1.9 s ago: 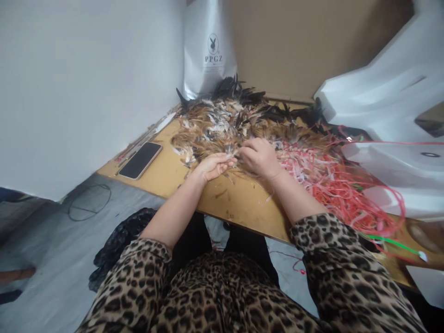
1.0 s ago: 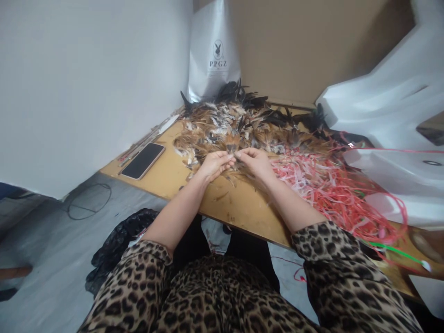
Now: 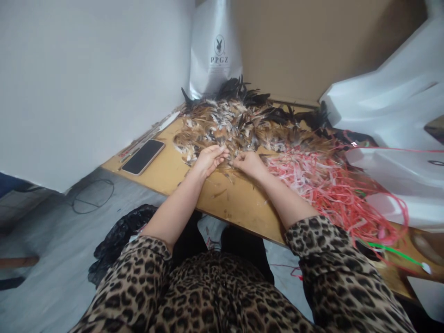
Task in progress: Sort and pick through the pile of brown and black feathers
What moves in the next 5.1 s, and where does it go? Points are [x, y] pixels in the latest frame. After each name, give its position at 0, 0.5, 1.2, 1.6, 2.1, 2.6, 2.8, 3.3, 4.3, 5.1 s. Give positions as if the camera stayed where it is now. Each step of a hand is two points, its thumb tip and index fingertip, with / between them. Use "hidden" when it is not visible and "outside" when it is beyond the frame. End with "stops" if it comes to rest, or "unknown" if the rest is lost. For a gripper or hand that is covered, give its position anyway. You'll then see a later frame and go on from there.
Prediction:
small bunch of brown and white feathers: [225, 142] [230, 148] [230, 147] [230, 148] [224, 141] [224, 140] [223, 140] [230, 150] [231, 148] [221, 139]
left hand: [225, 148]/[224, 150] [231, 153]/[233, 154] [233, 155]/[232, 157] [235, 157]/[234, 159] [225, 148]/[225, 150] [224, 146]/[224, 148] [224, 147]/[224, 148] [231, 156]/[233, 156] [233, 155]/[234, 158] [223, 146]/[222, 148]
right hand: [233, 163]/[236, 166] [237, 147]/[239, 150] [234, 149]/[236, 153] [232, 151]/[236, 155] [238, 162]/[238, 164] [237, 163]/[238, 164] [240, 155]/[242, 157] [236, 149]/[237, 151] [234, 150]/[238, 154] [235, 163]/[234, 163]

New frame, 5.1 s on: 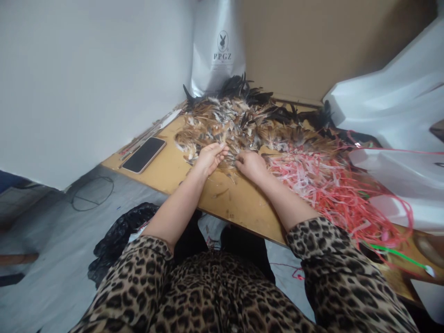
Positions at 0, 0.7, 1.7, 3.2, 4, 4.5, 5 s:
small bunch of brown and white feathers: [223, 138] [228, 140] [231, 145] stops
left hand: [226, 145]/[225, 146] [229, 148]/[228, 149] [230, 153]/[232, 152] [232, 153]/[232, 154] [238, 154]/[236, 157] [238, 156]/[237, 158] [232, 152]/[233, 151]
right hand: [238, 162]/[236, 162] [240, 152]/[246, 153] [237, 151]/[239, 152] [243, 144]/[246, 150] [238, 148]/[240, 151] [237, 150]/[239, 153] [232, 157]/[233, 150]

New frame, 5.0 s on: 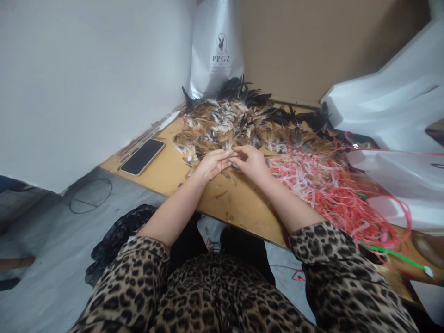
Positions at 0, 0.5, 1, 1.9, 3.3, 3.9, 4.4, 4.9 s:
small bunch of brown and white feathers: [230, 144] [230, 145] [236, 144] [241, 145] [223, 140] [231, 145] stops
left hand: [231, 153]/[232, 152] [234, 156]/[234, 156] [240, 160]/[238, 162] [240, 160]/[240, 163] [225, 145]/[226, 146] [233, 153]/[235, 154] stops
right hand: [231, 158]/[232, 151] [233, 157]/[234, 155] [234, 153]/[239, 158] [234, 153]/[238, 160] [239, 163]/[238, 165] [238, 151]/[240, 152] [234, 151]/[236, 153] [239, 149]/[243, 153]

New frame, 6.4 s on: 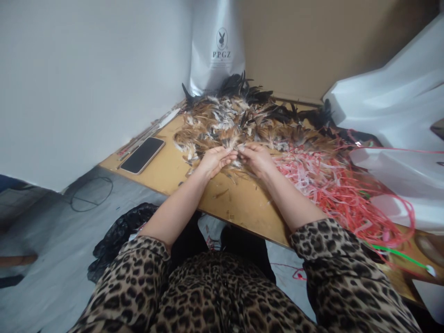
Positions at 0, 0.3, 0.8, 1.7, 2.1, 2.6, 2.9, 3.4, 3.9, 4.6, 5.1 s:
left hand: [231, 150]/[232, 151] [233, 152]/[235, 153] [232, 148]/[230, 150] [234, 149]/[231, 151] [236, 153]/[235, 154] [234, 152]/[234, 153] [232, 153]/[234, 152] [231, 150]/[231, 150] [223, 144]/[224, 143] stops
right hand: [239, 148]/[240, 149] [237, 151]/[239, 151] [237, 150]/[239, 149] [236, 149]/[238, 150] [237, 150]/[240, 151] [235, 153]/[236, 149] [232, 158]/[233, 151] [236, 154]/[235, 150] [237, 164]/[238, 166] [243, 161]/[243, 163] [245, 155]/[246, 157]

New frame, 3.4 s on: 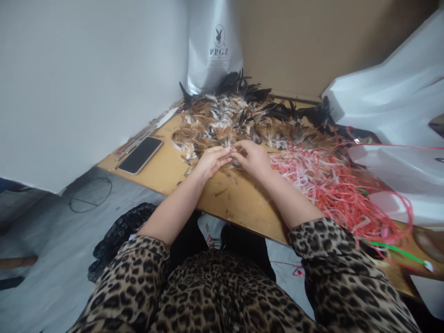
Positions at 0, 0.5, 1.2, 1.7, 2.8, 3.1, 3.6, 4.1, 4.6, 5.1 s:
left hand: [229, 149]/[230, 149] [221, 142]/[222, 142] [222, 142]/[222, 142] [223, 144]/[224, 144] [232, 151]/[233, 153] [234, 153]/[235, 156] [233, 152]/[232, 155] [227, 147]/[227, 149] [229, 148]/[229, 150] [234, 153]/[234, 155]
right hand: [234, 153]/[234, 149] [236, 163]/[236, 164] [242, 160]/[242, 161] [243, 154]/[244, 156] [233, 151]/[236, 150] [235, 149]/[239, 152] [236, 149]/[238, 152] [237, 166]/[238, 168] [239, 149]/[242, 150] [235, 148]/[236, 149]

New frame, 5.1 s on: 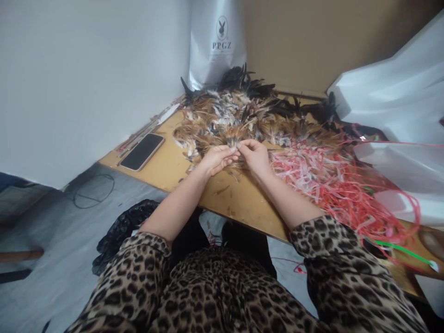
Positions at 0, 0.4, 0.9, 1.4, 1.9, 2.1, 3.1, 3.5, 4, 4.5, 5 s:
left hand: [237, 150]/[237, 152] [234, 148]/[233, 150] [232, 147]/[234, 148] [234, 148]/[236, 149] [237, 151]/[238, 152] [238, 152]/[237, 154] [229, 143]/[228, 146] [232, 145]/[231, 148] [235, 148]/[235, 150] stops
right hand: [238, 145]/[239, 146] [241, 145]/[241, 146] [243, 156]/[242, 158] [244, 144]/[248, 146] [240, 144]/[244, 148] [239, 145]/[244, 148] [242, 157]/[244, 159] [246, 147]/[251, 147] [240, 148]/[245, 148] [238, 148]/[243, 150] [243, 146]/[247, 148]

